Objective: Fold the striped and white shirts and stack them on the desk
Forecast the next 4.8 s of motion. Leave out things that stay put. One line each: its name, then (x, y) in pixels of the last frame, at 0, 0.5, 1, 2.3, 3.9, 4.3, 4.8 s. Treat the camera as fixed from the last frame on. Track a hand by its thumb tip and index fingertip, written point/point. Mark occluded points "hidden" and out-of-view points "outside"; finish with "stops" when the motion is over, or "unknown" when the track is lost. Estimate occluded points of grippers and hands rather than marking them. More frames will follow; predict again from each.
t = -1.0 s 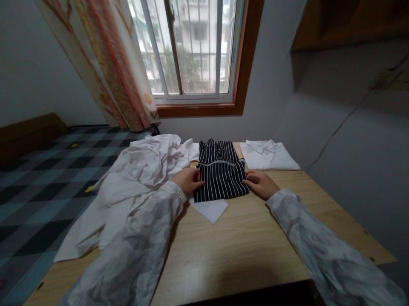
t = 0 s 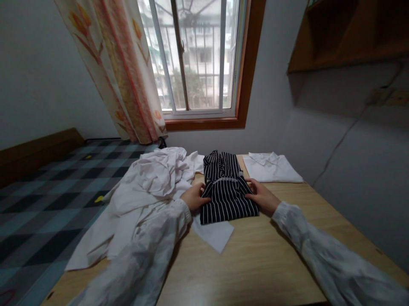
black shirt with white stripes: (227, 187) (232, 200) (232, 200) (231, 194) (230, 186) stops
left hand: (212, 202)/(208, 192) (212, 215)/(203, 206) (207, 240)/(220, 224) (211, 187)/(209, 179) (213, 172)/(207, 180) (213, 184)/(208, 184) (214, 199)/(210, 206)
right hand: (245, 197)/(242, 182) (258, 215)/(254, 194) (266, 237)/(250, 216) (246, 181)/(248, 173) (240, 176)/(240, 176) (242, 179)/(244, 171) (247, 195)/(245, 183)

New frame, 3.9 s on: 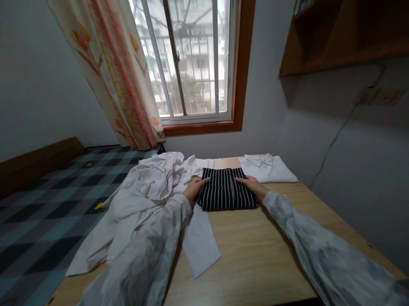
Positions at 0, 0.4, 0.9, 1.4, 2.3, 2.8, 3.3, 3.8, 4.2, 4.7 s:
black shirt with white stripes: (226, 189) (227, 189) (225, 190) (224, 190) (227, 196) (226, 195) (226, 195) (229, 197) (231, 199) (234, 205)
left hand: (210, 175)/(205, 183) (210, 187)/(205, 187) (211, 202)/(208, 208) (209, 214)/(214, 207) unknown
right hand: (236, 178)/(236, 178) (239, 181)/(240, 173) (244, 196)/(241, 184) (249, 207)/(240, 199) (238, 176)/(242, 173) (240, 200)/(243, 200) (240, 197)/(245, 197) (242, 202)/(243, 203) (246, 195)/(244, 191) (249, 196)/(246, 194)

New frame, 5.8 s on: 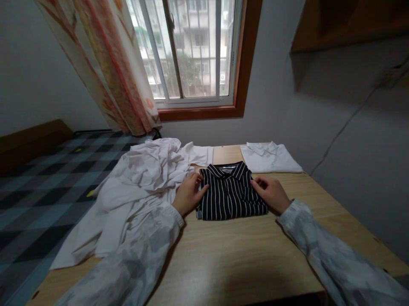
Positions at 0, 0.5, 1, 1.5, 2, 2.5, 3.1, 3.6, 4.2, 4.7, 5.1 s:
left hand: (208, 185)/(204, 183) (207, 185)/(204, 183) (205, 179)/(200, 182) (204, 181)/(203, 183) (203, 180)/(202, 183) (213, 189)/(201, 203) (207, 203)/(201, 204) (210, 205)/(202, 208) (207, 205)/(200, 211) (206, 209)/(201, 209) (204, 217)/(195, 217)
right hand: (250, 182)/(255, 190) (251, 183)/(259, 190) (252, 177)/(254, 183) (252, 175)/(252, 182) (253, 170)/(255, 176) (253, 171)/(256, 181) (252, 197)/(248, 187) (248, 196)/(247, 187) (252, 190)/(253, 186) (252, 187)/(257, 185) (250, 190)/(258, 189)

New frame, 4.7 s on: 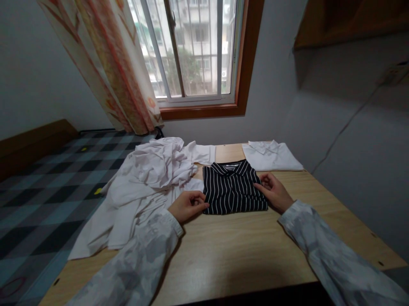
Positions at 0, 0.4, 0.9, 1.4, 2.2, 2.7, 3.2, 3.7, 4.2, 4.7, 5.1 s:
black shirt with white stripes: (233, 189) (232, 192) (232, 191) (233, 194) (231, 192) (252, 150) (263, 152) (271, 153) stops
left hand: (210, 206)/(205, 206) (208, 213)/(199, 214) (211, 196)/(207, 192) (221, 198)/(224, 185) (221, 204)/(223, 187) (216, 201)/(218, 187) (215, 201)/(218, 188) (215, 201)/(218, 190) (216, 202)/(219, 191) (217, 205)/(219, 192) (190, 179)/(184, 164)
right hand: (254, 185)/(258, 183) (252, 188)/(260, 187) (249, 189)/(256, 189) (248, 180)/(252, 176) (243, 173)/(245, 168) (256, 131)/(257, 124) unknown

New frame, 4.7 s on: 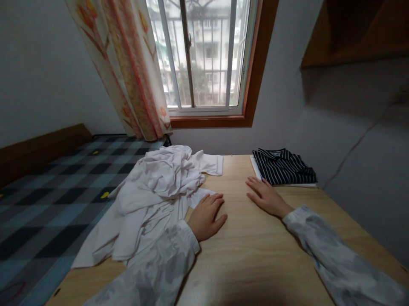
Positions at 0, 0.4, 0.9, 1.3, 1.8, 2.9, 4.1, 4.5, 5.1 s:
white shirt: (166, 173) (164, 172) (169, 173) (180, 174) (186, 173) (240, 194) (228, 204) (230, 210) (231, 201)
left hand: (226, 217)/(227, 204) (199, 189)/(194, 172) (181, 193)/(185, 188) (211, 210)/(216, 206) (223, 219)/(230, 208) (203, 191)/(201, 181) (208, 173)/(204, 174) (213, 178)/(208, 173) (194, 182)/(196, 177)
right hand: (250, 191)/(246, 179) (247, 197)/(242, 185) (247, 197)/(242, 185) (240, 202)/(236, 181) (231, 198)/(226, 194) (307, 175)/(311, 184) (252, 200)/(253, 202) (250, 193)/(251, 188) (273, 161)/(269, 154)

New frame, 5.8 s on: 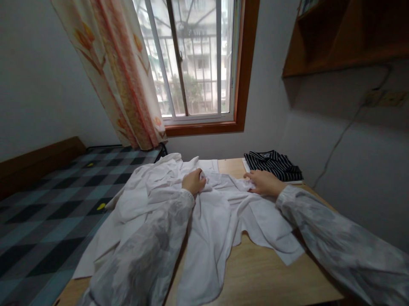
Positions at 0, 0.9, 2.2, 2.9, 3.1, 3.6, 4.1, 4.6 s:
white shirt: (229, 212) (231, 217) (230, 220) stops
left hand: (203, 179)/(203, 179) (217, 192)/(221, 183) (215, 183)/(217, 188) (222, 187)/(216, 191) (221, 186)/(215, 191) (213, 181)/(215, 185) (212, 181)/(215, 184) (220, 184)/(218, 188)
right hand: (249, 190)/(245, 181) (245, 178)/(251, 172) (231, 182)/(230, 182) (228, 186)/(229, 187) (227, 187)/(227, 187) (239, 174)/(240, 176) (239, 182)/(246, 184) (243, 167)/(245, 164)

